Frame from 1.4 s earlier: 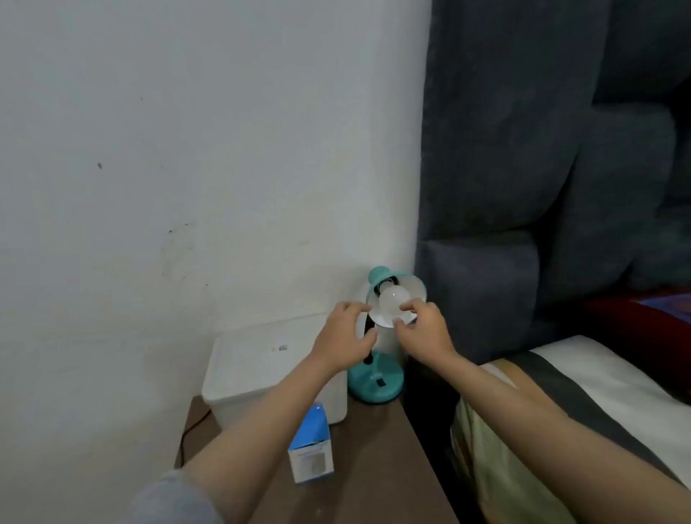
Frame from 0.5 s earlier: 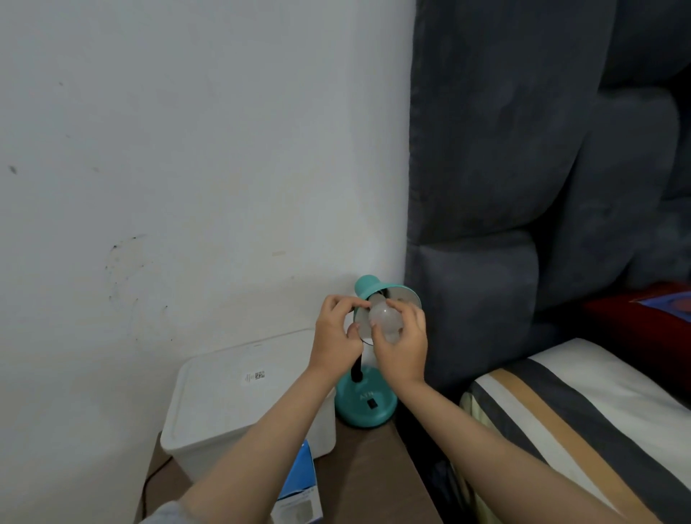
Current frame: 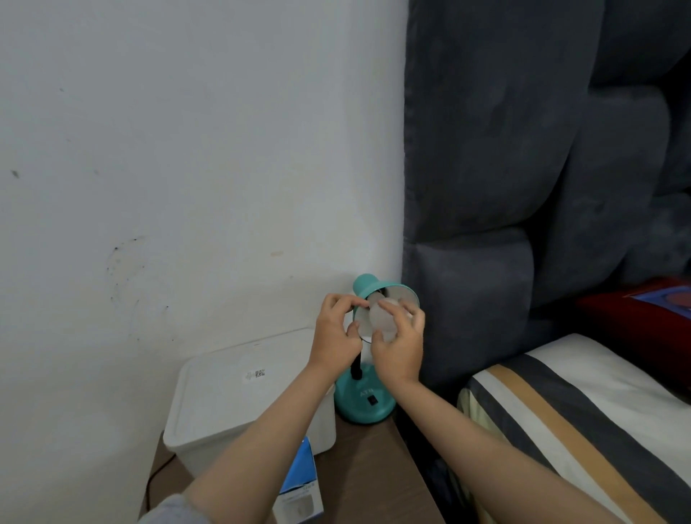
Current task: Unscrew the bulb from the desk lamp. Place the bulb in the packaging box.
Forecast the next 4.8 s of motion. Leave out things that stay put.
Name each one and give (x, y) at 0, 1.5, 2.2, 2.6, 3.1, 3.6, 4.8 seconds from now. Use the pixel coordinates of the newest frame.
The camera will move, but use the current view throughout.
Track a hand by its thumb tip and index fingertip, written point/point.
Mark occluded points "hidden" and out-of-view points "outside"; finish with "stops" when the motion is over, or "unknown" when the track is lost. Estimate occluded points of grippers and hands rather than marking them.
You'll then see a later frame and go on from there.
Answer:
white light bulb: (383, 317) (387, 315) (390, 314) (389, 315) (390, 317) (394, 320) (339, 481)
left hand: (352, 325)/(367, 303) (354, 326)/(370, 305) (355, 326)/(371, 306) (355, 325)/(372, 305) (354, 327)/(370, 305) (352, 326)/(369, 306) (285, 484)/(280, 462)
right hand: (378, 333)/(379, 302) (376, 327)/(391, 301) (373, 309)/(407, 309) (378, 308)/(409, 305) (380, 316)/(409, 303) (384, 334)/(400, 306) (323, 487)/(352, 478)

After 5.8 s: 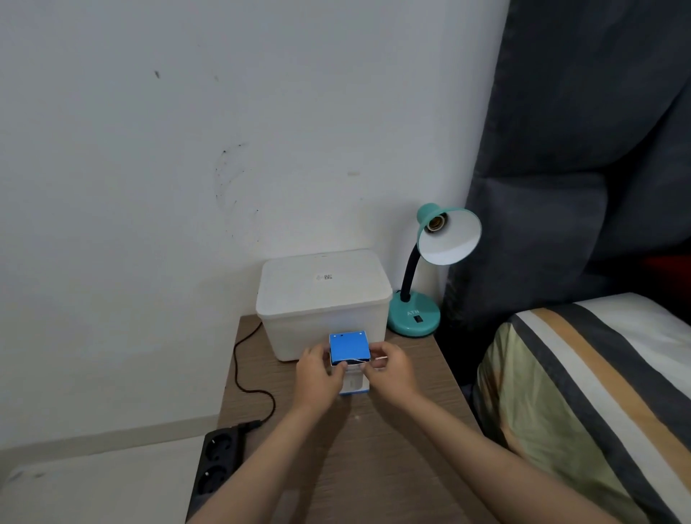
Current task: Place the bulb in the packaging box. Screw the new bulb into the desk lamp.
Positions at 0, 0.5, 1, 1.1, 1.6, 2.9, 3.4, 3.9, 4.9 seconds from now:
white light bulb: hidden (342, 361) (342, 361) (342, 361) (338, 359) (370, 358) (370, 367) (414, 346) (457, 237)
blue and white bulb box: (351, 362) (344, 377) (344, 376) (344, 375) (343, 379) (344, 376) (343, 376) (350, 374) (357, 366)
left hand: (345, 362)/(335, 346) (344, 377)/(329, 332) (342, 375)/(324, 327) (342, 376)/(324, 327) (341, 377)/(322, 328) (340, 377)/(326, 342) (336, 376)/(333, 362) (355, 347)/(353, 326) (423, 239)/(435, 220)
right hand: (364, 365)/(364, 348) (357, 379)/(359, 326) (354, 376)/(359, 325) (353, 375)/(358, 327) (335, 371)/(342, 336) (350, 361)/(352, 346) (349, 369)/(354, 356) (404, 344)/(413, 323) (445, 253)/(462, 227)

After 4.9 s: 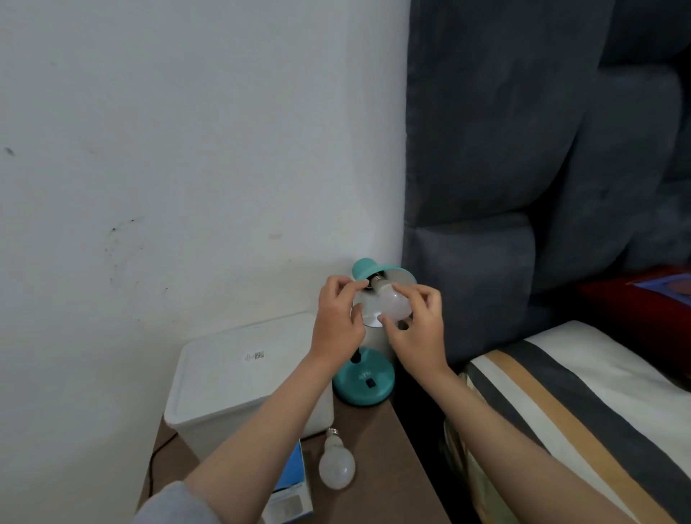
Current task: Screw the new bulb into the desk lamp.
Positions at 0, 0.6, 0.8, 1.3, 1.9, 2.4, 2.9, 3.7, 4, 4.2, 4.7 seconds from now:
right hand: (382, 317)/(396, 286) (373, 313)/(390, 287) (372, 305)/(398, 285) (375, 306)/(399, 289) (378, 301)/(400, 289) (371, 307)/(398, 285) (374, 311)/(396, 284) (373, 315)/(391, 282) (373, 311)/(392, 281) (380, 316)/(384, 283) (376, 307)/(396, 286)

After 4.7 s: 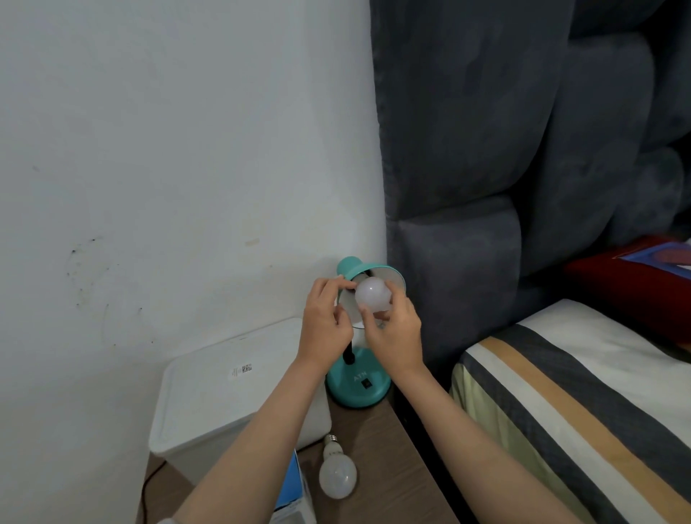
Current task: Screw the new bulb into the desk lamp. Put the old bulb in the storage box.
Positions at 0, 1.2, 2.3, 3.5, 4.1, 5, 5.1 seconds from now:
white storage box lid: (233, 378) (233, 378) (233, 378) (243, 374) (239, 353) outside outside
left hand: (334, 310)/(353, 284) (333, 313)/(353, 284) (334, 311)/(353, 285) (212, 430)/(172, 402) (195, 419)/(162, 393) outside outside
right hand: (363, 307)/(382, 283) (363, 315)/(378, 281) (365, 312)/(377, 282) (253, 417)/(289, 350) (244, 409)/(284, 337) outside outside

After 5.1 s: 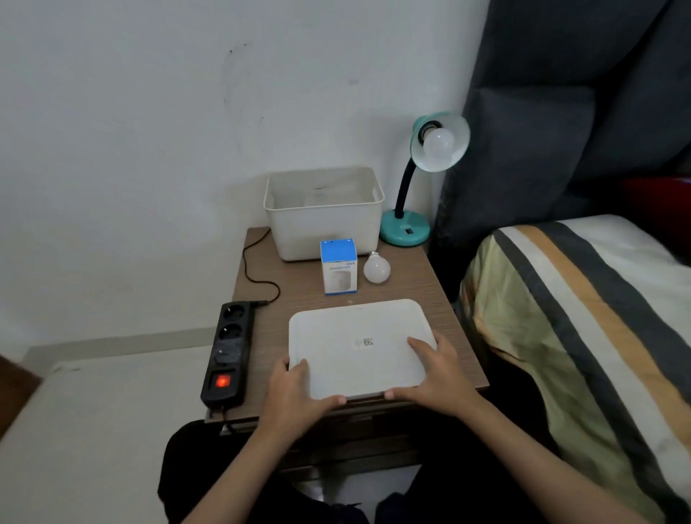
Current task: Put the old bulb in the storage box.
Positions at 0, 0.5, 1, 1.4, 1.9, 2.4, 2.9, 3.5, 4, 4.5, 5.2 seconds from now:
white light bulb: (377, 268) (377, 268) (372, 267) (394, 240) (340, 183) (336, 184) (336, 183) (336, 183) (336, 183) hidden hidden
white storage box lid: (363, 348) (365, 357) (370, 373) (370, 373) (370, 373) (370, 373) (370, 373) (361, 360) (356, 299) (327, 190) (326, 195)
left hand: (348, 397)/(312, 367) (338, 348)/(303, 321) (307, 216)/(265, 204) (305, 207)/(269, 199) (306, 205)/(272, 197) (307, 204)/(271, 196) (313, 215)/(276, 210) (338, 372)/(305, 351) (325, 311)/(298, 290) (300, 189)/(285, 194) (301, 191)/(284, 201)
right hand: (382, 397)/(409, 337) (380, 344)/(407, 314) (365, 272)/(371, 255) (384, 249)/(394, 231) (338, 188)/(338, 173) (340, 186)/(346, 171) (361, 222)/(362, 204) (400, 357)/(414, 331) (389, 298)/(408, 269) (350, 181)/(363, 172) (345, 187)/(355, 179)

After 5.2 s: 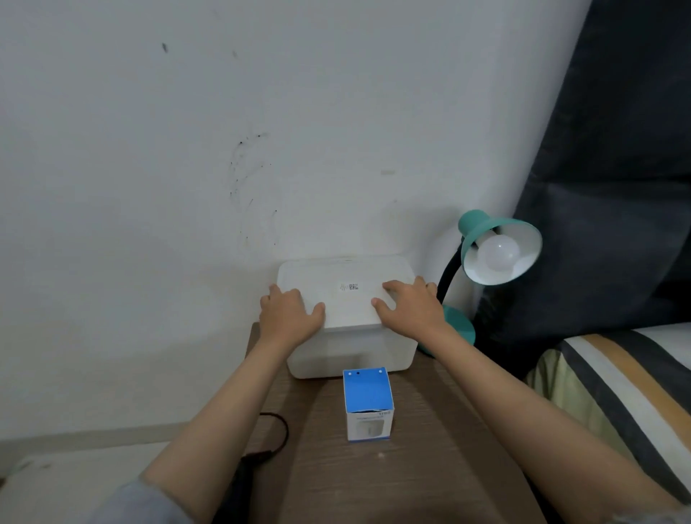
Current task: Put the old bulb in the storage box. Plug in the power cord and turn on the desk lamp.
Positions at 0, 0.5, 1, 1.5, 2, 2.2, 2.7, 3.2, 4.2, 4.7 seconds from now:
black power plug with cord: (259, 457) (259, 457) (259, 457) (263, 457) (258, 449) (264, 444) (231, 469) (223, 478) (222, 480) (220, 483)
left hand: (321, 304)/(298, 316) (318, 305)/(295, 284) (310, 316)/(285, 292) (245, 523)/(222, 485) outside/(211, 511) outside/(210, 510) outside/(204, 513) stops
right hand: (376, 298)/(387, 283) (380, 302)/(386, 285) (362, 317)/(365, 300) (285, 456)/(279, 439) (271, 454)/(268, 454) (280, 445)/(277, 443) (234, 468)/(225, 453) (218, 477)/(221, 463) (217, 481)/(218, 465) (215, 483)/(216, 472)

